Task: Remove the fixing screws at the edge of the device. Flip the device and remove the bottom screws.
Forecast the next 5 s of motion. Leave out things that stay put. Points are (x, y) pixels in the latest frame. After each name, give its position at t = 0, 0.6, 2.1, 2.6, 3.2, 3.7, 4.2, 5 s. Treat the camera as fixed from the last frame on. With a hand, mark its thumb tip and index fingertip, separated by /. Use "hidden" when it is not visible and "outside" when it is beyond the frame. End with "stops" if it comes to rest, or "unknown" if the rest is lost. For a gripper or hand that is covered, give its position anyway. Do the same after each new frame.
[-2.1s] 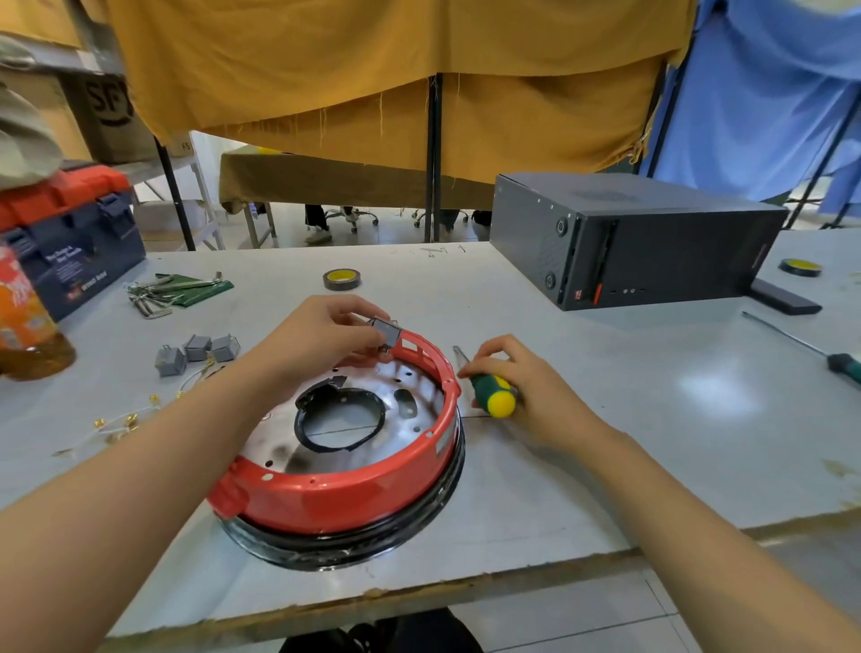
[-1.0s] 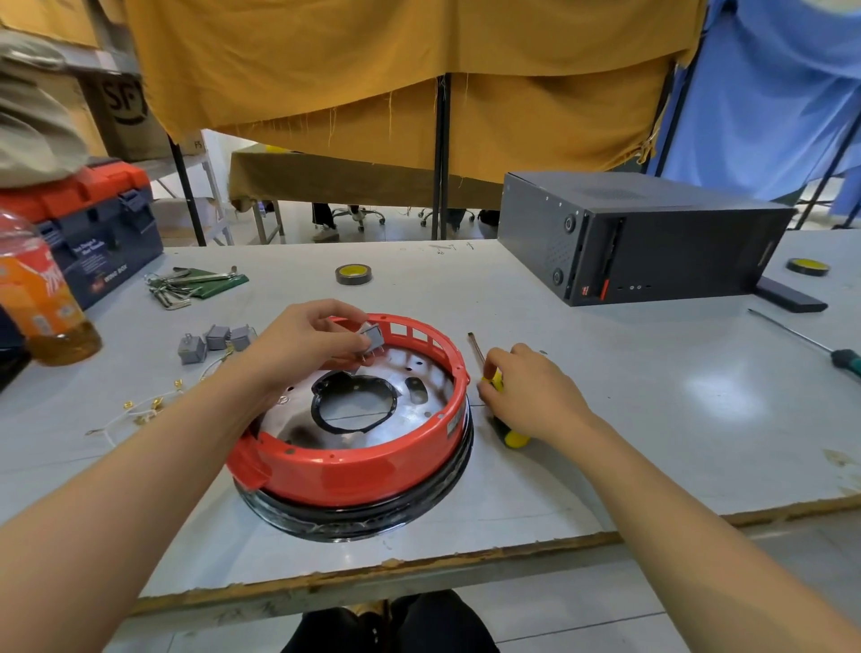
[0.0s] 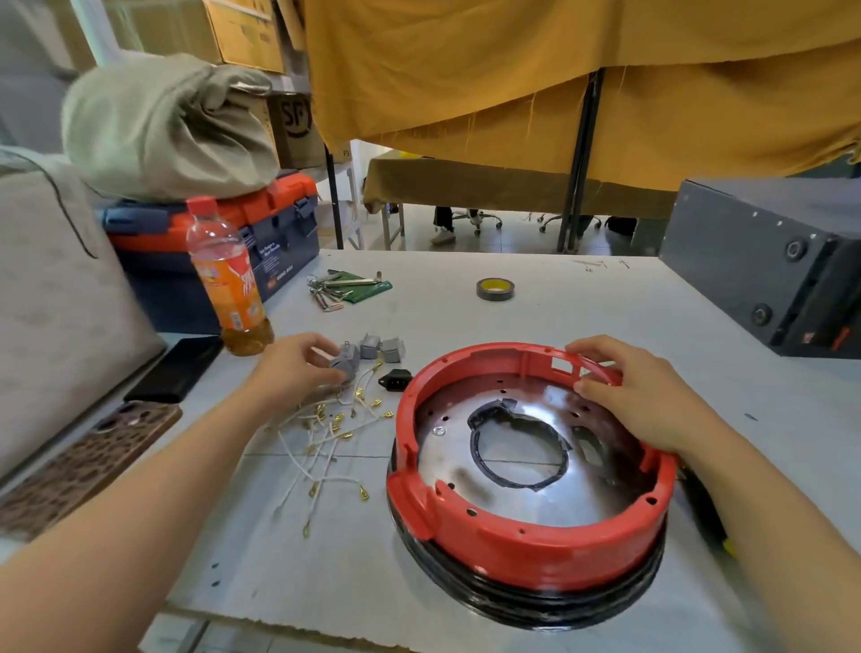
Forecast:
round red appliance base with metal plate: (530, 474) (529, 474) (581, 354) (552, 309) (546, 427) (529, 461) (536, 461) (550, 467)
small gray cube component: (346, 362) (354, 364) (363, 360) stops
thin silver precision screwdriver: (831, 525) (831, 525) (831, 525) (831, 525) (831, 525) (831, 525) (761, 457) (570, 318)
small silver screw: hidden hidden hidden hidden (446, 331) (445, 385) (449, 386) (455, 388)
left hand: (346, 375)/(340, 356) (355, 362)/(352, 364) (459, 405)/(489, 408) (498, 370)/(528, 372) (426, 330)/(443, 359) (423, 376)/(444, 379) (479, 361)/(481, 336) (445, 366)/(457, 344)
right hand: (578, 380)/(559, 348) (574, 381)/(559, 349) (641, 319)/(621, 300) (670, 345)/(650, 320) (667, 345)/(641, 331) (651, 371)/(627, 385) (715, 441)/(726, 453) (543, 315)/(527, 314)

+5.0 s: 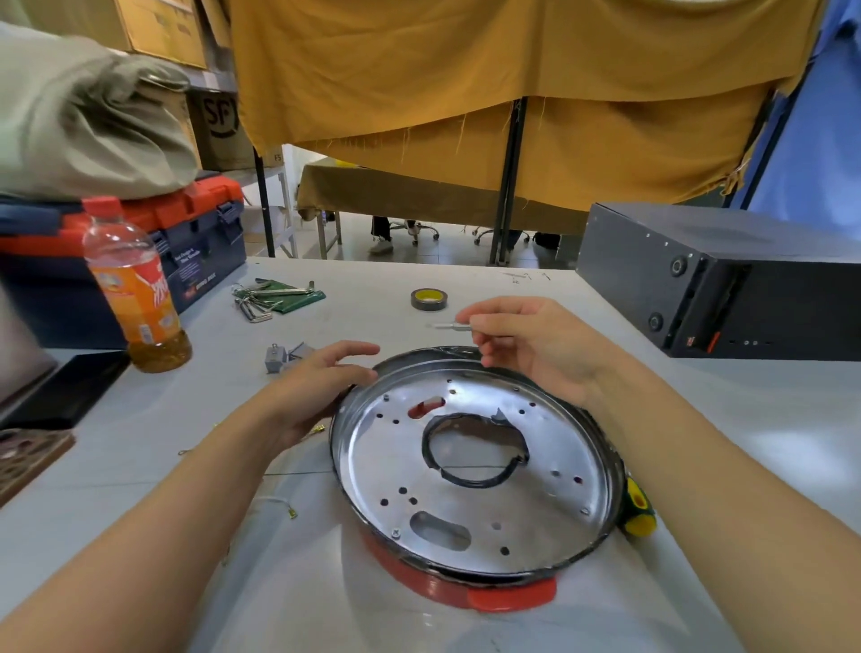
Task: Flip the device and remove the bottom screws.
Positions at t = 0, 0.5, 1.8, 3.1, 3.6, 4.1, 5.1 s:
round red appliance base with metal plate: (476, 469) (488, 475) (492, 479) (501, 487) stops
thin silver precision screwdriver: (464, 327) (408, 334) (387, 355) (380, 354) (380, 352) (381, 355) (387, 356)
left hand: (376, 376)/(388, 353) (378, 371)/(395, 385) (378, 367)/(391, 386) (377, 365)/(387, 387) (377, 366)/(387, 389) (377, 364)/(388, 381) (377, 366)/(388, 391)
right hand: (467, 324)/(453, 323) (404, 334)/(399, 347) (378, 356)/(387, 364) (376, 354)/(392, 368) (376, 355)/(387, 365) (375, 343)/(388, 373) (375, 341)/(391, 364)

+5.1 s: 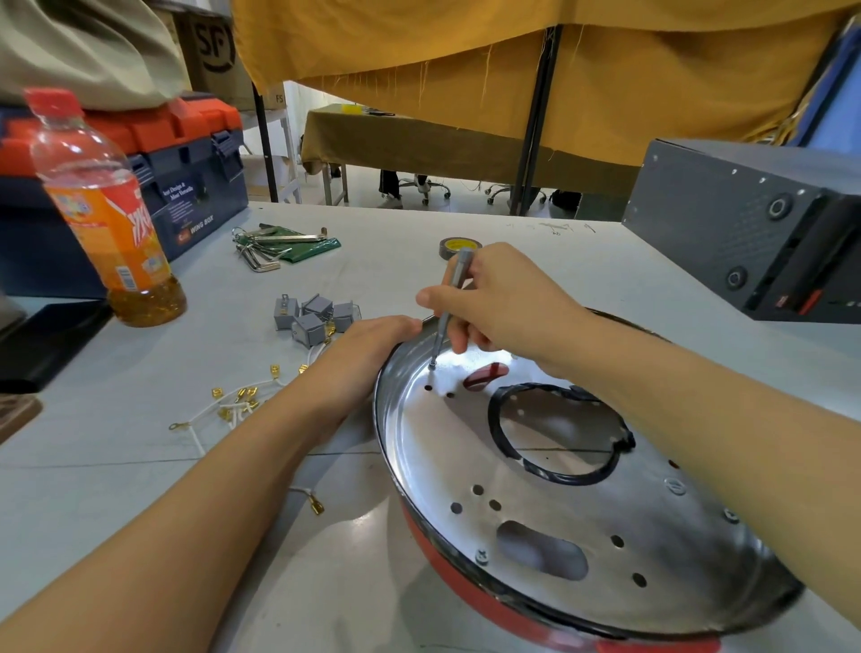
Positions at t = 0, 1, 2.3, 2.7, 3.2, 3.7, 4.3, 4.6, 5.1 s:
left hand: (420, 322)/(431, 354) (419, 322)/(431, 357) (421, 321)/(427, 356) (419, 322)/(440, 352) (419, 323)/(428, 354) (422, 322)/(434, 354) (420, 318)/(429, 346) (420, 321)/(432, 353) (421, 317)/(447, 341)
right hand: (420, 289)/(440, 319) (425, 277)/(433, 323) (425, 278)/(424, 303) (427, 279)/(432, 321) (433, 290)/(441, 317) (434, 282)/(436, 318) (434, 285)/(444, 317) (428, 269)/(431, 315) (425, 271)/(433, 318)

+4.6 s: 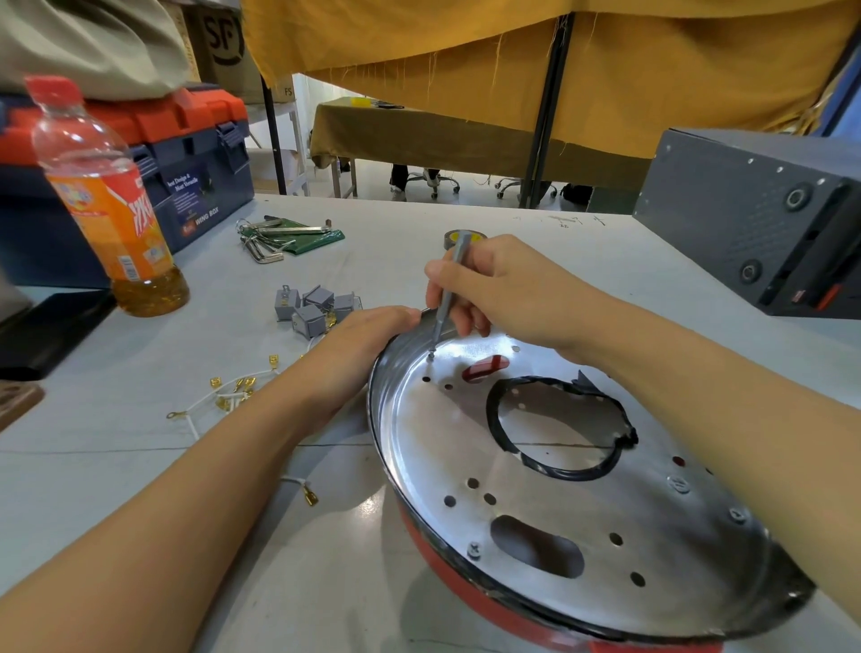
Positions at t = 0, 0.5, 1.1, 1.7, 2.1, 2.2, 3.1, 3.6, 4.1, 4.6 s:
thin silver precision screwdriver: (449, 289) (454, 292) (453, 288) (458, 293) (448, 289) (452, 288) (462, 295) (468, 297) (484, 254) (454, 245)
small silver screw: (430, 357) (430, 358) (430, 357) (431, 359) (429, 357) (430, 356) (431, 358) (436, 355) (440, 318) (352, 333)
left hand: (419, 312)/(431, 345) (420, 308)/(446, 333) (419, 309)/(436, 335) (420, 309)/(432, 337) (419, 311)/(436, 332) (420, 309)/(442, 313) (424, 315)/(440, 316) (441, 353)/(445, 348) (437, 314)/(442, 316) (346, 333)/(363, 328)
right hand: (426, 258)/(428, 305) (423, 260)/(431, 309) (431, 280)/(433, 292) (421, 263)/(437, 304) (425, 272)/(430, 298) (426, 260)/(430, 298) (446, 284)/(459, 300) (450, 290)/(451, 313) (476, 196)/(464, 249) (422, 204)/(433, 255)

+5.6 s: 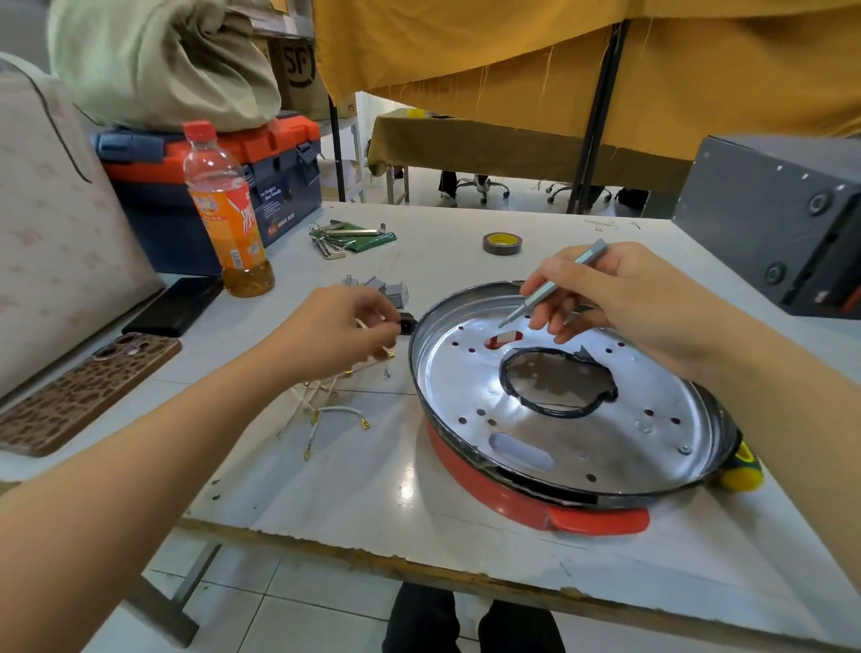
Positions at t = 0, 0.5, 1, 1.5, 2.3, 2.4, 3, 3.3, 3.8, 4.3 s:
thin silver precision screwdriver: (553, 284) (544, 308) (488, 324) (488, 336) (470, 335) (463, 336) stops
left hand: (404, 322)/(404, 323) (431, 323)/(440, 312) (444, 330)/(463, 308) (445, 325)/(458, 306) (444, 326)/(465, 306) (444, 325)/(469, 309) (447, 323)/(471, 323) (450, 324)/(476, 324) (446, 324)/(471, 323) (448, 328)/(466, 336)
right hand: (538, 261)/(521, 298) (521, 309)/(516, 321) (468, 324)/(470, 337) (472, 336)/(470, 339) (441, 336)/(463, 343) (437, 339)/(457, 341) (446, 337)/(467, 348) (448, 343)/(464, 350) (440, 349)/(463, 330) (435, 332)/(466, 342)

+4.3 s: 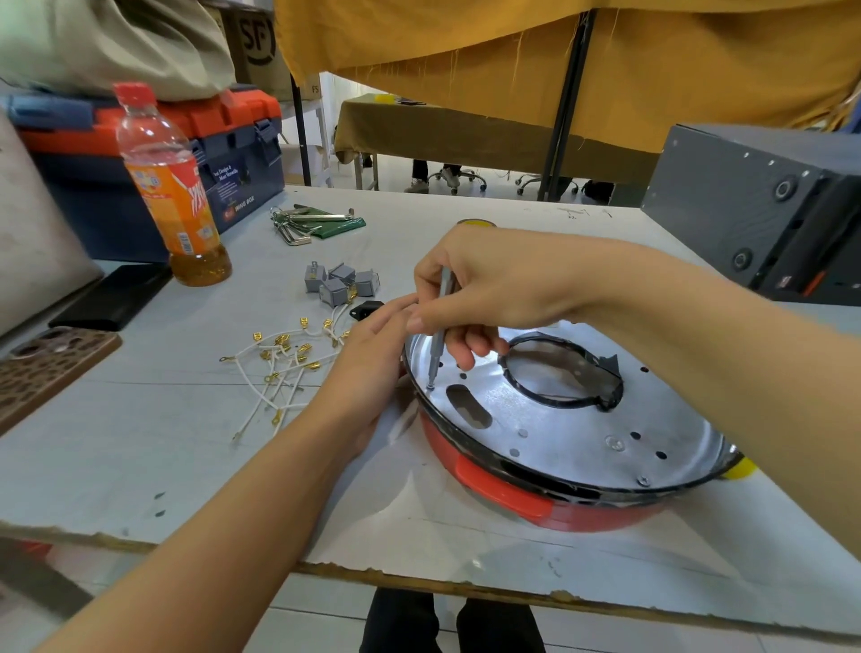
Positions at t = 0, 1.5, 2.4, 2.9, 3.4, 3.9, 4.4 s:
left hand: (423, 315)/(443, 323) (427, 311)/(452, 320) (425, 301)/(454, 311) (423, 307)/(451, 323) (425, 315)/(448, 346) (419, 310)/(457, 342) (425, 303)/(454, 308)
right hand: (409, 318)/(444, 329) (421, 330)/(439, 337) (410, 323)/(402, 323) (412, 314)/(434, 333) (398, 298)/(416, 331) (392, 300)/(418, 346) (410, 314)/(417, 317)

